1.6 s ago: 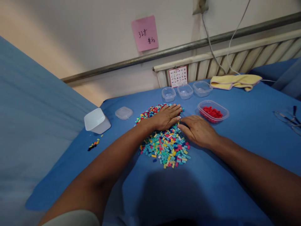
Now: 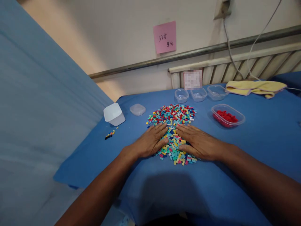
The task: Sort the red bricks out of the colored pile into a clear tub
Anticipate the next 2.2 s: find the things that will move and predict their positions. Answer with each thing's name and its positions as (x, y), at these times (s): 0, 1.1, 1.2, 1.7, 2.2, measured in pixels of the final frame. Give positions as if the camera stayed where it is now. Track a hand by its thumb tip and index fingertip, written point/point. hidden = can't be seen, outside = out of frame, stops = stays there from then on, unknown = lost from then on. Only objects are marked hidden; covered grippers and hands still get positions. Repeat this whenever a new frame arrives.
left hand: (169, 142)/(169, 129) (157, 130)/(152, 122) (158, 130)/(154, 121) (171, 118)/(166, 111) (177, 125)/(175, 114)
right hand: (178, 149)/(174, 132) (178, 146)/(175, 130) (179, 147)/(175, 131) (180, 137)/(178, 124) (184, 133)/(182, 122)

